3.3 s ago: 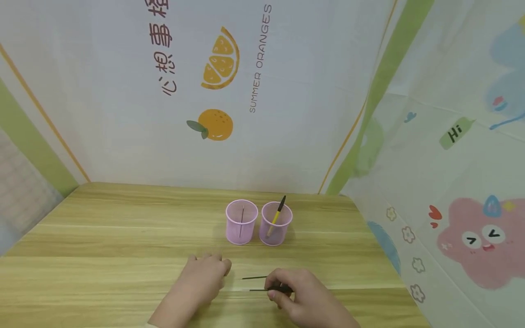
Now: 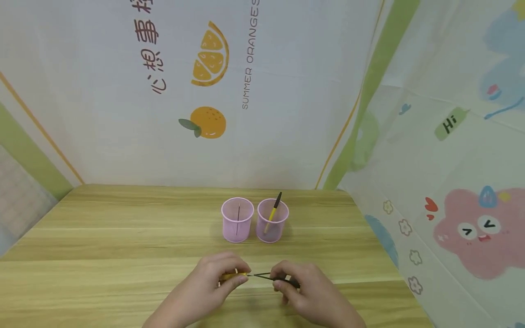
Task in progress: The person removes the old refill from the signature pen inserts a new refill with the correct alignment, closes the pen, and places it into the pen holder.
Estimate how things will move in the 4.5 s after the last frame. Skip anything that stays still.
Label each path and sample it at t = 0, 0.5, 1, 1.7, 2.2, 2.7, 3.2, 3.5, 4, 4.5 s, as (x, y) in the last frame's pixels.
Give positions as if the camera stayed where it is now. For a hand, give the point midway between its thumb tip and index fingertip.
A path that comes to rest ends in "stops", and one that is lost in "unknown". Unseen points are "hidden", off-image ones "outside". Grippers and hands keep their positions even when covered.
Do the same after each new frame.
black pen grip section: (285, 281) (285, 281) (280, 283) (277, 284) (268, 276) stops
yellow pen barrel: (232, 275) (233, 277) (241, 281) (248, 284) (241, 278) (239, 278) (242, 275) stops
left hand: (245, 279) (247, 282) (254, 286) (261, 289) (248, 283) (251, 282) (254, 279) stops
right hand: (267, 286) (266, 287) (261, 289) (259, 291) (270, 283) (274, 276) (277, 274) (281, 277) (277, 276) (275, 278)

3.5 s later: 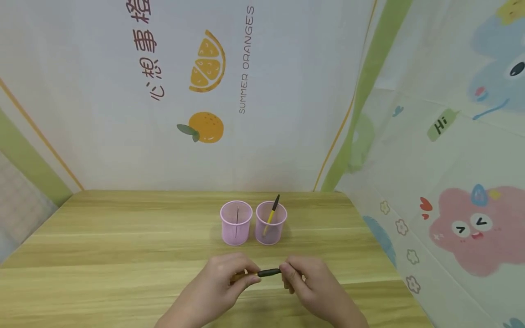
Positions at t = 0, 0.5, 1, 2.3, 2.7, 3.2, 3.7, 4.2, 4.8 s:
black pen grip section: (271, 272) (270, 272) (269, 273) (265, 277) (265, 282) (265, 281) (266, 281) (266, 279) (264, 285)
yellow pen barrel: (244, 275) (241, 275) (242, 276) (240, 279) (243, 283) (243, 284) (243, 282) (241, 282) (241, 286)
right hand: (279, 278) (275, 277) (273, 278) (272, 282) (267, 285) (266, 284) (268, 284) (268, 283) (266, 289)

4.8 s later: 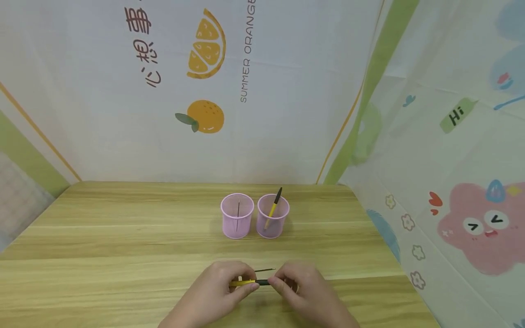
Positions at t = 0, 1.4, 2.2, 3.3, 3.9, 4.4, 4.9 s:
black pen grip section: (266, 282) (274, 276) (280, 280) hidden (283, 284) (287, 287) (287, 286)
yellow pen barrel: (242, 283) (248, 278) (249, 281) (250, 284) (263, 284) stops
right hand: (268, 287) (278, 281) (275, 290) unknown

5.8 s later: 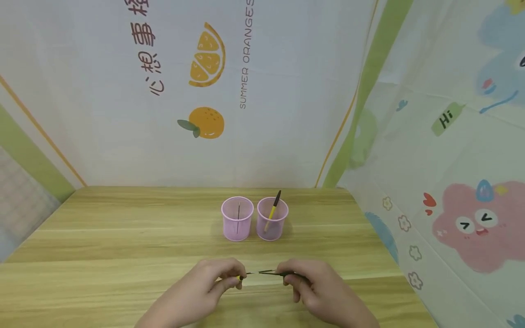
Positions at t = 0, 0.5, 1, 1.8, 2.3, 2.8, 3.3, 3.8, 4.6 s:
black pen grip section: (294, 276) (293, 275) (293, 276) (282, 282) (279, 284) (278, 285) (278, 284) (287, 276) (285, 276)
yellow pen barrel: (239, 278) (232, 275) (234, 271) (234, 294) (236, 291) (235, 288) (247, 271) (230, 271) (224, 285)
thin black pen refill: (270, 273) (270, 273) (269, 274) (259, 276) (255, 280) (254, 282) (254, 282) (264, 270) (262, 273)
left hand: (240, 282) (232, 280) (235, 276) (247, 278) (249, 276) (247, 274) (248, 273) (228, 277) (218, 288)
right hand: (277, 280) (278, 279) (277, 280) (261, 277) (258, 279) (257, 280) (257, 280) (268, 278) (267, 277)

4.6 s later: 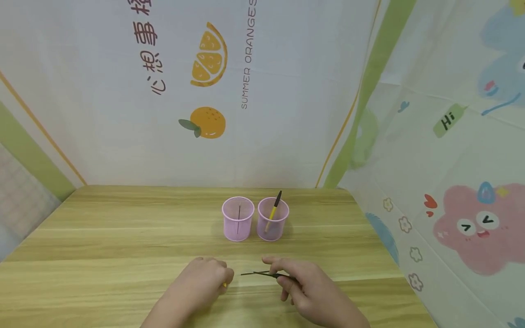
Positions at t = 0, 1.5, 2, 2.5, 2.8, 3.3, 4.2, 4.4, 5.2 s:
black pen grip section: (286, 277) (283, 283) (283, 283) (284, 283) (286, 284) (289, 283) (292, 278) (293, 278) (298, 275)
left hand: (218, 288) (253, 285) (248, 289) (245, 288) (243, 288) (241, 284) (238, 282) (238, 281) (234, 277)
right hand: (268, 278) (263, 286) (264, 289) (266, 288) (268, 288) (271, 287) (275, 284) (275, 283) (281, 280)

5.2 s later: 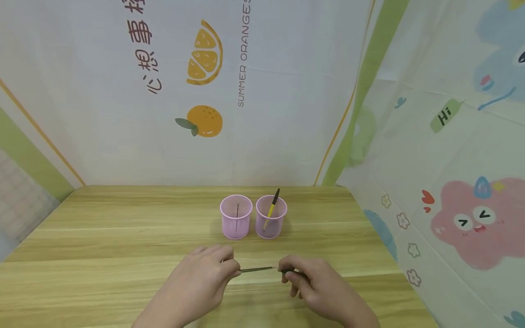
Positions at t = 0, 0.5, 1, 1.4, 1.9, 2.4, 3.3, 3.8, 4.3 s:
thin black pen refill: (256, 269) (254, 251) (256, 252) stops
thin black pen refill: (237, 218) (237, 218) (237, 218) (237, 218) (237, 218) (237, 220) (237, 223) (237, 224) (238, 190)
left hand: (231, 275) (234, 260) (240, 258) (241, 258) (240, 257) (245, 222) (232, 207) (232, 208) (231, 198)

